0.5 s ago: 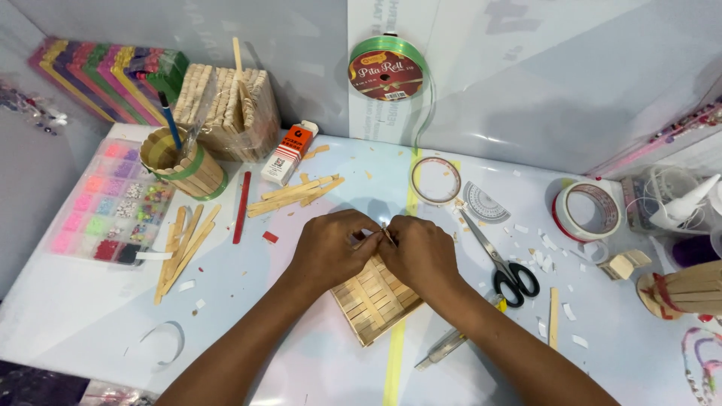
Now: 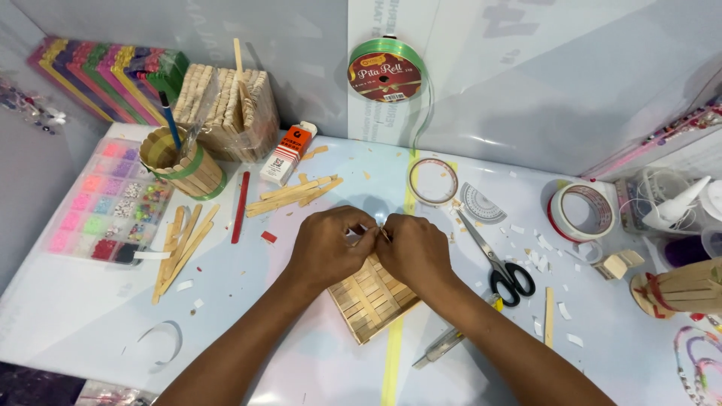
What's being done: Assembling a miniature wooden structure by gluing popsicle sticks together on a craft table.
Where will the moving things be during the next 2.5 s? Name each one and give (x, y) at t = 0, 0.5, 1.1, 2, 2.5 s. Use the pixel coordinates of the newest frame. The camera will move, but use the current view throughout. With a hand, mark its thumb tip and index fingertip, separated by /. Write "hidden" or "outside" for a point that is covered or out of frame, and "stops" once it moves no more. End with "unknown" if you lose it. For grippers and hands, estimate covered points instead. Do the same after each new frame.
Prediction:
black-handled scissors: (499, 266) (499, 266) (499, 266) (503, 262) (533, 247)
left hand: (372, 231)/(374, 228) (358, 219)/(360, 214) (374, 232)/(376, 219) (365, 240)/(364, 235) (383, 195)/(385, 191)
right hand: (385, 236)/(389, 236) (383, 237)/(390, 237) (391, 230)/(385, 229) (512, 285)/(504, 266) (550, 274)/(527, 245)

